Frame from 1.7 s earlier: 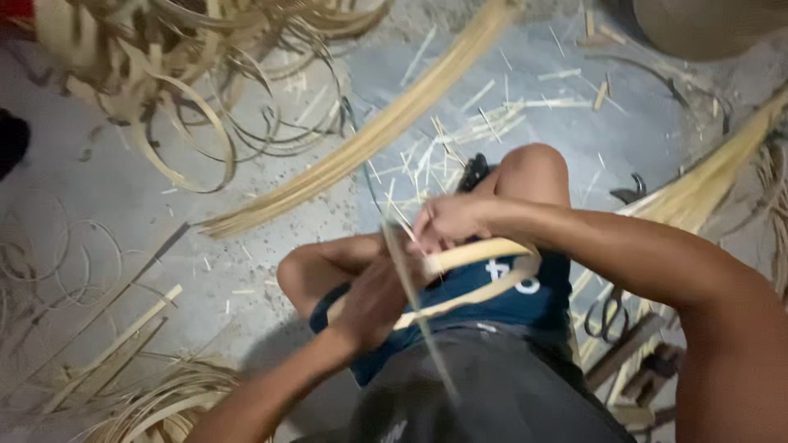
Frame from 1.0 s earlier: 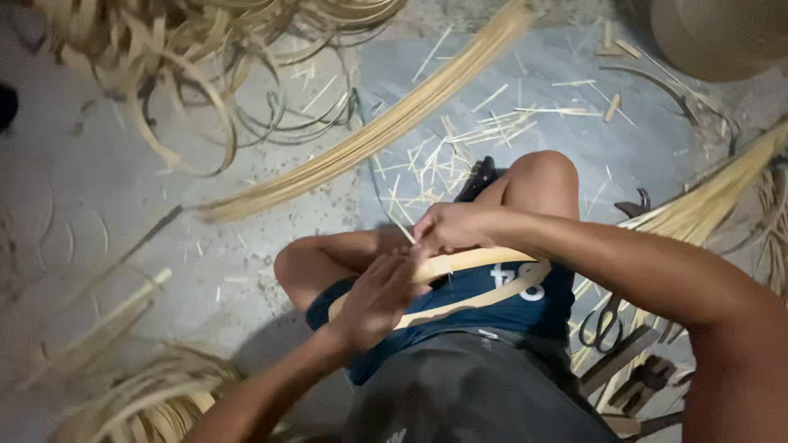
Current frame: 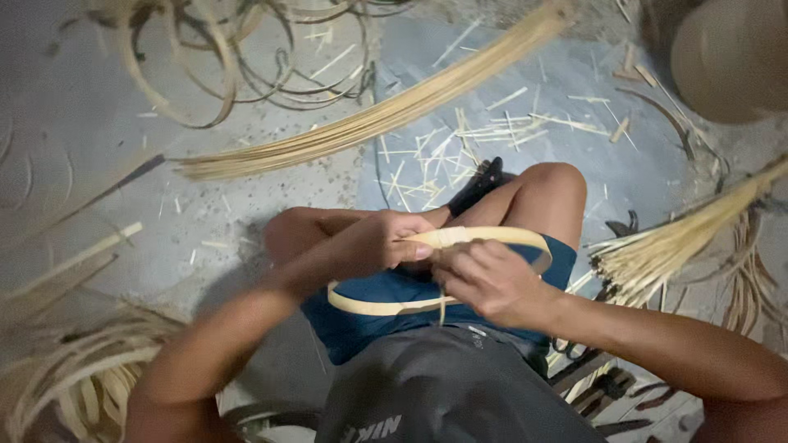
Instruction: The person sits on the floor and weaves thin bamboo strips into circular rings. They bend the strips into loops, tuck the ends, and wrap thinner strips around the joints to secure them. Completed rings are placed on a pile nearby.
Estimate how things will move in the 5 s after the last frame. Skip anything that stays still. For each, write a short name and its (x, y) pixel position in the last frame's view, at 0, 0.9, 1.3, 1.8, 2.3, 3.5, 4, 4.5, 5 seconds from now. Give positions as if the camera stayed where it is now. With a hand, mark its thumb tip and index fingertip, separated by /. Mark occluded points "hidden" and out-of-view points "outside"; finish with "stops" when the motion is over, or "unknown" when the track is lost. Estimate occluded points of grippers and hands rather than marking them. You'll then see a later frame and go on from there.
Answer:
bamboo ring with wrapped joint: (438, 268) (451, 266) (425, 267) (410, 233) (361, 158) (380, 198) (377, 211) (374, 181) (429, 204)
thin bamboo binding strip: (442, 295) (402, 183) (399, 230) (385, 220) (372, 216) (386, 231) (394, 258) hidden hidden
left hand: (426, 249)/(430, 244) (437, 267)/(434, 233) (374, 176)/(379, 183) (346, 185)/(355, 178) (344, 208)/(348, 201) (380, 241)/(373, 242) (393, 254)/(387, 264) (369, 210)/(371, 206) (403, 196)/(415, 201)
right hand: (459, 291)/(441, 279) (418, 224)/(422, 221) (420, 247)/(391, 224) (402, 237)/(384, 227) (381, 222)/(375, 199) (394, 235)/(387, 234) (387, 235)/(393, 230) (431, 209)/(427, 193) (456, 249)/(451, 242)

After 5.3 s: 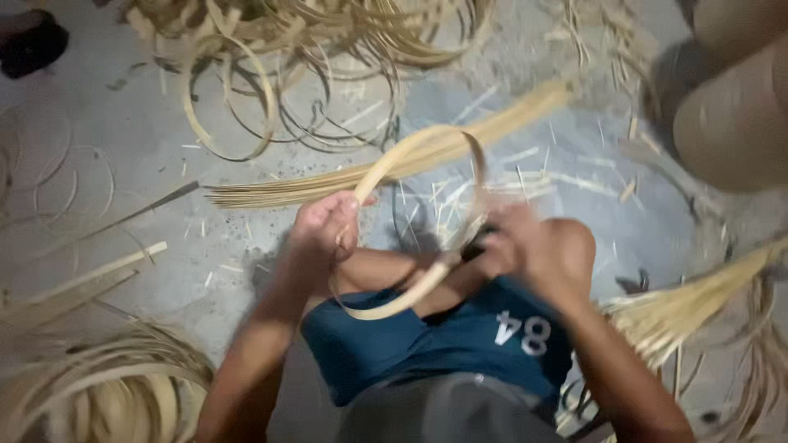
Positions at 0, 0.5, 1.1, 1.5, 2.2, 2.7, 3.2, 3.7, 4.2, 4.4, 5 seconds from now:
bamboo ring with wrapped joint: (409, 221) (398, 247) (419, 190) (473, 219) (425, 142) (404, 158) (363, 193) (444, 182) (417, 126) outside outside
left hand: (350, 206)/(369, 209) (340, 163)/(327, 177) (320, 184)/(315, 159) (346, 206)/(342, 176) (331, 194)/(311, 162) (322, 191)/(329, 186) (336, 206)/(340, 201) (316, 194)/(334, 179) (326, 166)/(328, 155) (312, 54)/(311, 54) (325, 181)/(338, 182)
right hand: (497, 223)/(499, 201) (488, 224)/(479, 194) (504, 200)/(508, 174) (424, 129)/(434, 122) (519, 163)/(516, 143) (470, 182)/(468, 162) (520, 185)/(510, 175) (543, 167)/(530, 145) (541, 179)/(535, 163) (541, 187)/(529, 174) (545, 184)/(529, 175)

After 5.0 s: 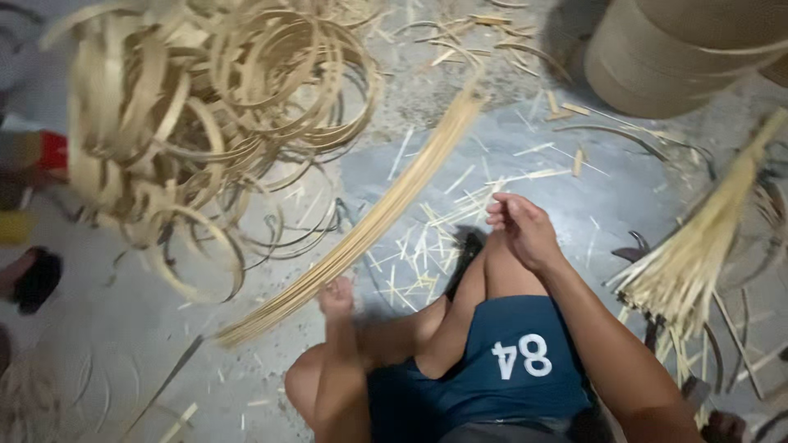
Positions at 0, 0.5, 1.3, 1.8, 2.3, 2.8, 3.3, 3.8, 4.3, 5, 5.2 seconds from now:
wide flat bamboo strip: hidden (354, 247) (369, 289) (445, 309) (402, 389) (428, 373) (437, 371) (451, 368) (442, 370) (456, 360) (455, 362)
thin bamboo binding strip: hidden hidden hidden hidden hidden hidden hidden hidden hidden (692, 258) (643, 264)
left hand: (319, 271)/(332, 265) (310, 276)/(317, 269) (282, 334)/(287, 326) (245, 383)/(245, 348) (230, 333)/(230, 324) (404, 354)/(405, 338) (407, 356)/(410, 336) (398, 336)/(405, 321) (391, 333)/(396, 316) (401, 344)/(402, 322) (420, 339)/(425, 314)
right hand: (515, 202)/(498, 197) (516, 202)/(501, 196) (599, 171)/(607, 149) (559, 155)/(554, 150) (530, 194)/(515, 185) (430, 348)/(416, 323) (434, 347)/(429, 332) (436, 333)/(423, 308) (441, 336)/(408, 312) (650, 260)/(647, 270) (643, 254)/(641, 254)

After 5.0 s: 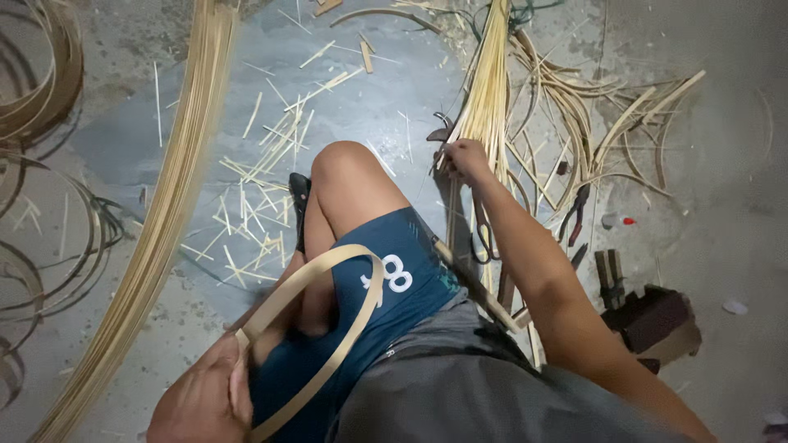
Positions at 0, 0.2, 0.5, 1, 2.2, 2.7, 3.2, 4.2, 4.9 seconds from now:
wide flat bamboo strip: (308, 338) (305, 344) (276, 352) (267, 370) (266, 357) (267, 352) (259, 368) (249, 360) (262, 355)
thin bamboo binding strip: (465, 129) (430, 156) (375, 298) (350, 348) (283, 352) (95, 313) (261, 352) (271, 357) (296, 312)
left hand: (238, 366)/(230, 340) (256, 347)/(250, 318) (251, 377)/(242, 346) (269, 380)/(242, 351) (245, 369)/(238, 337) (240, 378)/(227, 345) (227, 366)/(250, 345) (223, 354)/(213, 343) (227, 339)/(226, 331)
right hand: (439, 145)/(441, 154) (427, 146)/(426, 147) (315, 326)/(308, 322) (300, 372)/(275, 372) (322, 371)/(293, 380) (225, 304)/(232, 312) (305, 361)/(276, 369) (316, 372)/(298, 377) (331, 345)/(333, 337)

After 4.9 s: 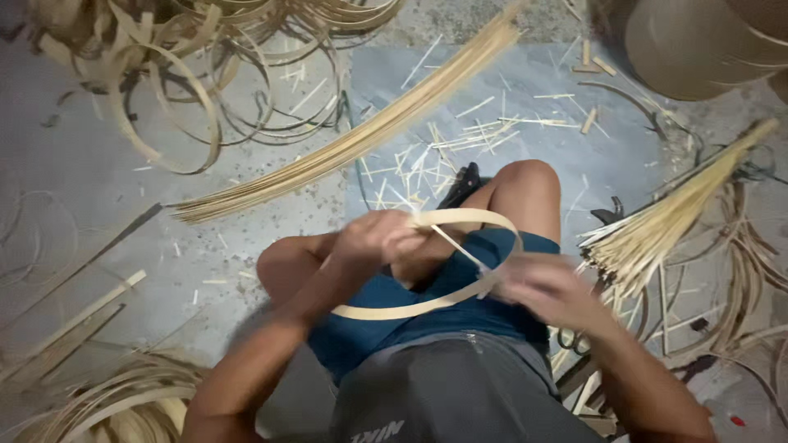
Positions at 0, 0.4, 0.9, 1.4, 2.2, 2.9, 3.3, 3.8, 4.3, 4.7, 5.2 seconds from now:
wide flat bamboo strip: (421, 262) (426, 247) (420, 258) (419, 259) (415, 264) (427, 270) (413, 264) (428, 268) (415, 265) (417, 264) (406, 268)
thin bamboo binding strip: (465, 253) (435, 247) (446, 247) (443, 235) (501, 231) (424, 192) (427, 206) (586, 111) (420, 198) (451, 196) (487, 194)
left hand: (410, 232)/(414, 227) (415, 238)/(420, 229) (399, 224)/(392, 188) (397, 226)/(401, 193) (392, 229)/(389, 214) (403, 249)/(400, 222) (381, 231)/(385, 210) (383, 238)/(392, 222) (382, 238)/(388, 219) (393, 249)/(405, 230) (388, 262)/(408, 234)
right hand: (473, 297)/(475, 294) (465, 286)/(469, 293) (445, 276)/(449, 274) (442, 269)/(445, 263) (535, 239)/(525, 240) (455, 207)/(440, 206) (477, 213)/(478, 213) (634, 114)/(627, 107) (455, 207)/(433, 192) (699, 189)/(680, 187) (457, 226)/(460, 222)

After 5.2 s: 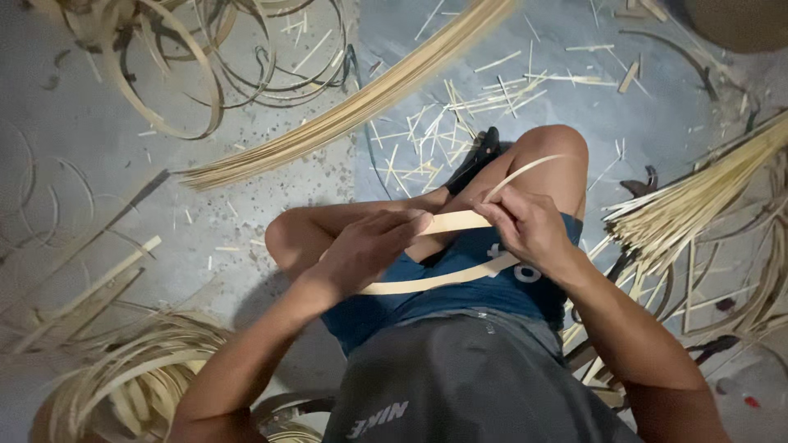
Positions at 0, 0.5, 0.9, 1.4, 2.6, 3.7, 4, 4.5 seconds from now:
wide flat bamboo strip: (425, 252) (426, 253) (424, 246) (431, 245) (429, 244) (425, 271) (427, 255) (432, 249)
thin bamboo binding strip: (517, 174) (437, 127) (527, 178) (480, 335) (424, 180) (429, 296) (392, 185) hidden
left hand: (406, 245)/(429, 217) (401, 251)/(420, 215) (393, 221)/(403, 202) (398, 228)/(407, 204) (400, 243)/(416, 216) (414, 245)/(418, 231) (407, 285)/(416, 240) (408, 241)/(409, 227)
right hand: (481, 208)/(484, 203) (470, 205)/(466, 199) (467, 203)/(464, 196) (437, 242)/(423, 228) (455, 263)/(437, 249) (439, 285)/(409, 269) (400, 203)/(416, 207) (415, 223)/(381, 207)

